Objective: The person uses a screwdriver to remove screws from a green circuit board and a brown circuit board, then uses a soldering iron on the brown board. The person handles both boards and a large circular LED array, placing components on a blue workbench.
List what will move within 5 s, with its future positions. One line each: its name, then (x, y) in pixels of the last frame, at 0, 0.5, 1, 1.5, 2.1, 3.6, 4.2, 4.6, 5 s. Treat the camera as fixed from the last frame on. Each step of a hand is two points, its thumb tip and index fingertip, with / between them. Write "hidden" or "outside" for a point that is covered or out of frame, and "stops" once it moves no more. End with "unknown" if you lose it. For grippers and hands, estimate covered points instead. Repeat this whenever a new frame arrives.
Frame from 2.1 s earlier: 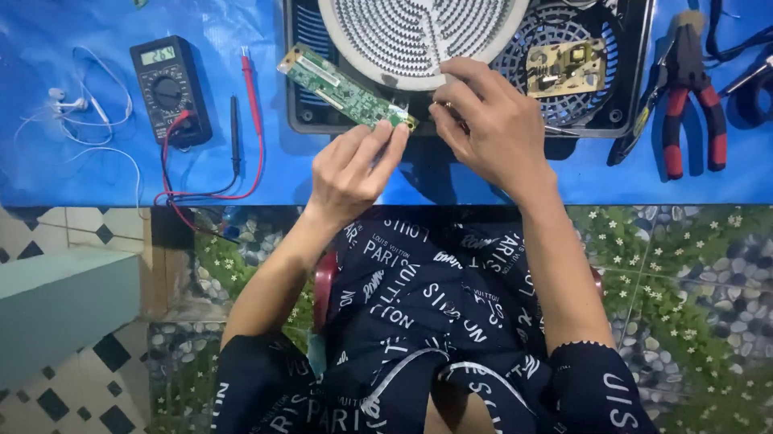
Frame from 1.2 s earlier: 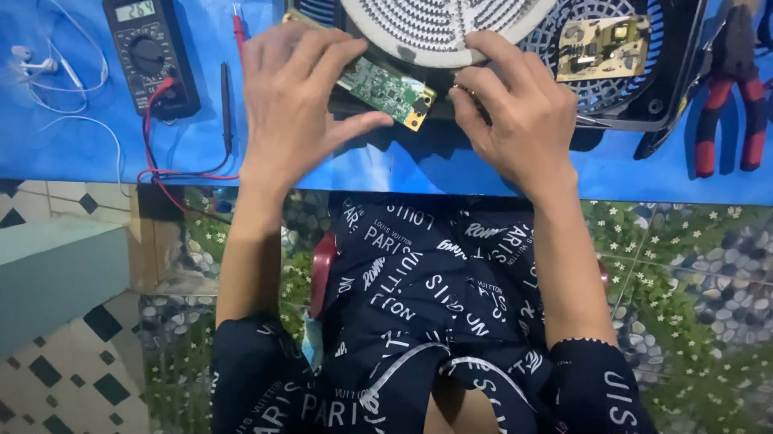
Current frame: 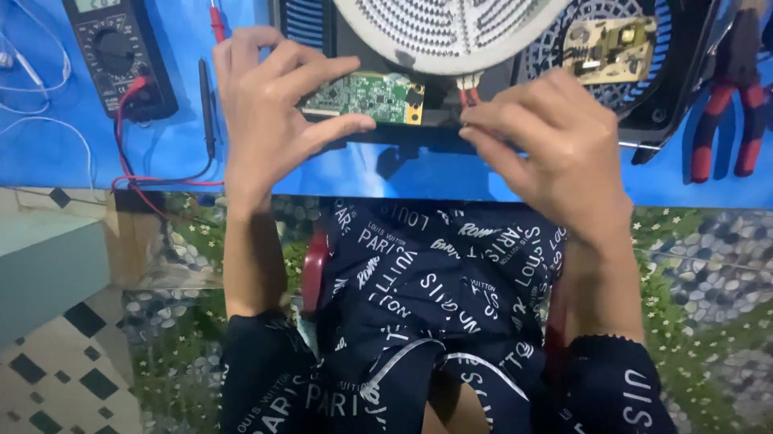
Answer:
green circuit board: (350, 95) (338, 91) (332, 86) (333, 87) (336, 91) (340, 85) (324, 89) (329, 95) (326, 98)
clear-handled screwdriver: (628, 145) (617, 96) (608, 108) (604, 66) (569, 135) (601, 142) (575, 62) (563, 86) (562, 79)
left hand: (378, 128)/(355, 61) (371, 115)/(344, 60) (370, 109)/(339, 54) (373, 120)/(334, 57) (372, 117)/(337, 61) (375, 111)/(343, 56) (363, 111)/(333, 57) (371, 117)/(332, 62) (373, 114)/(331, 63)
right hand: (461, 124)/(470, 119) (449, 89)/(447, 94) (455, 113)/(449, 118) (439, 89)/(455, 88) (436, 153)/(441, 144) (449, 154)/(454, 148) (425, 52)/(404, 81) (430, 50)/(403, 81) (433, 54)/(437, 101)

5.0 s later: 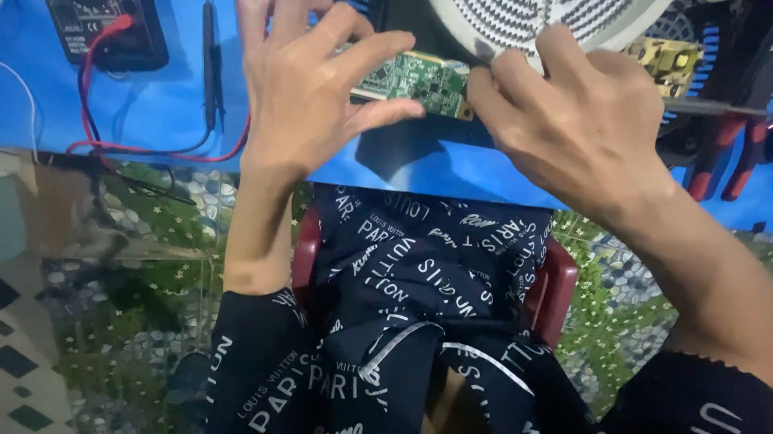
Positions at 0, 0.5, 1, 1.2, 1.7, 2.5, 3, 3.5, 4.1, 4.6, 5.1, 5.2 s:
clear-handled screwdriver: (680, 106) outside (664, 115) (613, 114) (591, 118) (554, 84) (572, 60) (557, 58) (546, 65) (517, 95) (511, 39) (524, 62)
right hand: (529, 50)/(517, 102) (542, 122)/(575, 69) (677, 108)/(740, 119) (567, 102)/(673, 115) (548, 112)/(635, 115) (515, 85)/(592, 56) (524, 57)/(612, 29) (508, 64)/(556, 40) (526, 80)/(559, 40) (521, 86)/(521, 60) (496, 56)/(515, 31) (516, 76)/(532, 15)

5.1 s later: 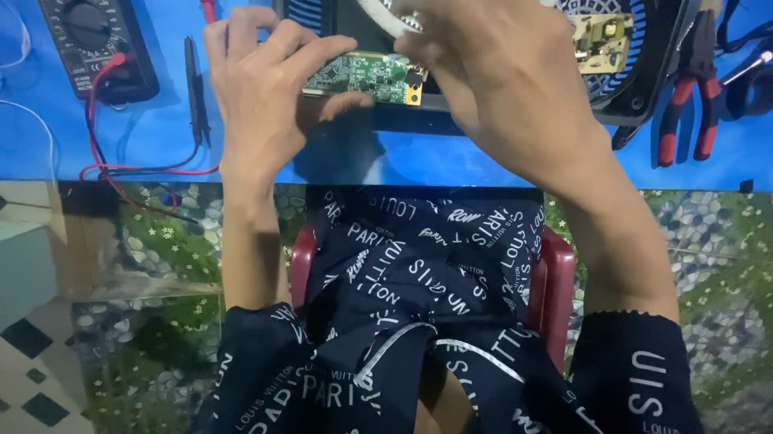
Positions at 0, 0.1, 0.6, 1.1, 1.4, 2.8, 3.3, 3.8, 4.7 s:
green circuit board: (345, 75) (343, 75) (343, 75) (289, 82) (288, 84) (345, 105) (349, 107) (344, 120) (330, 112)
clear-handled screwdriver: (413, 24) (429, 41) (422, 49) (439, 39) (439, 32) hidden (438, 47) (429, 85) (492, 158)
left hand: (380, 96)/(348, 42) (380, 99)/(348, 41) (370, 96)/(342, 32) (426, 65)/(424, 47) (431, 61)/(419, 49) (305, 100)/(264, 41) (289, 99)/(268, 39) (284, 97)/(246, 36) (255, 88)/(235, 46)
right hand: (411, 42)/(408, 14) (433, 57)/outside (424, 56)/(423, 37) (413, 65)/(430, 7) (431, 46)/(433, 29) unknown

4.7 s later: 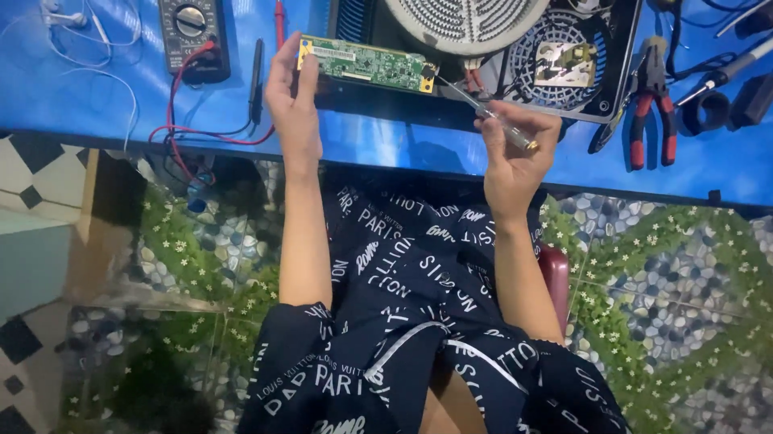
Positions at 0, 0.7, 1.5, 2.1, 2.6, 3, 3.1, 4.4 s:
clear-handled screwdriver: (487, 113) (484, 117) (676, 182) (600, 120) (620, 79) (597, 75) (582, 91) (656, 86)
black appliance base with white circular element: (481, 34) (481, 34) (481, 34) (474, 24) (465, 36) (488, 44) (500, 47) (525, 29)
left hand: (310, 60)/(298, 33) (313, 62)/(301, 35) outside (337, 7)/(312, 5) (362, 107)/(341, 121) (428, 143)/(414, 152) (445, 146)/(434, 151) (383, 87)/(374, 75)
right hand: (490, 119)/(511, 116) (482, 126)/(499, 120) (713, 162)/(679, 152) (585, 113)/(609, 107) (599, 70)/(630, 54) (605, 57)/(634, 24) (618, 40)/(636, 14) (626, 87)/(624, 72)

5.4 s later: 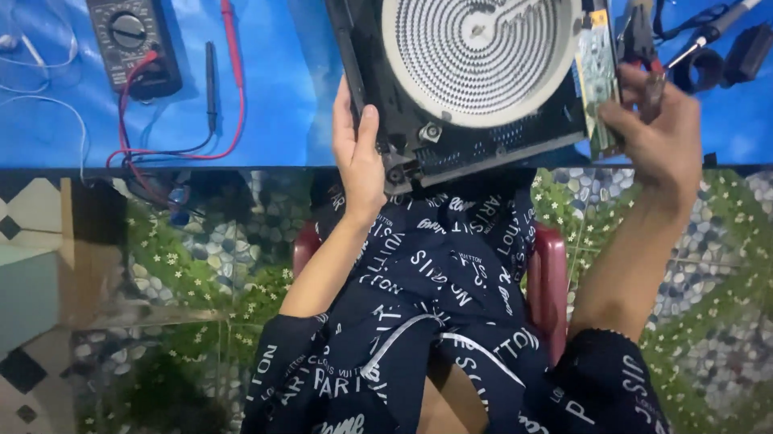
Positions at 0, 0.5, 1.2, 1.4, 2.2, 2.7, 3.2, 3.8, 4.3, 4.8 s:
green circuit board: (599, 84) (610, 63) stops
clear-handled screwdriver: (653, 87) (622, 116) (521, 129) (519, 118) (484, 84) (480, 69) (495, 26) (496, 38) (497, 47) (500, 49)
left hand: (370, 106)/(344, 74) (429, 119)/(431, 114) (447, 119)/(443, 105) (447, 118)/(444, 105) (449, 114)/(448, 108) (452, 106)/(456, 82) (450, 109)/(457, 103) (459, 107)/(460, 93) (464, 104)/(462, 92) (464, 108)/(475, 93)
right hand: (598, 102)/(619, 67) (607, 103)/(607, 86) (515, 129)/(531, 111) (507, 120)/(521, 102) (466, 101)/(480, 72) (458, 83)/(470, 56) (469, 26)/(463, 34) (494, 34)/outside (477, 39)/(480, 24) (488, 33)/(484, 42)

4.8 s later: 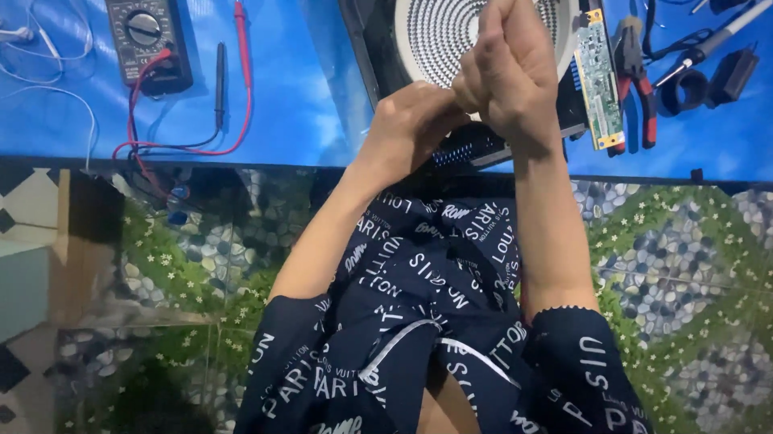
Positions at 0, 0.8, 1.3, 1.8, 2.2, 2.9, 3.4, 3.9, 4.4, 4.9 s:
clear-handled screwdriver: (495, 60) (499, 63) (488, 68) (490, 82) (491, 93) (497, 96) (560, 106) (588, 132) (607, 162) (612, 164)
left hand: (462, 117)/(472, 103) (461, 114)/(451, 106) (464, 122)/(460, 115) (468, 122)/(460, 115) (466, 108)/(453, 109) (474, 126)/(456, 111) (442, 129)/(444, 117) (456, 124)/(455, 132) (457, 117)/(460, 125) (445, 118)/(454, 124)
right hand: (485, 44)/(481, 54) (478, 43)/(472, 58) (456, 56)/(455, 81) (504, 65)/(482, 73) (463, 86)/(489, 61) (472, 92)/(487, 68) (564, 102)/(595, 79) (603, 128)/(632, 115) (622, 154)/(656, 145) (627, 155)/(661, 148)

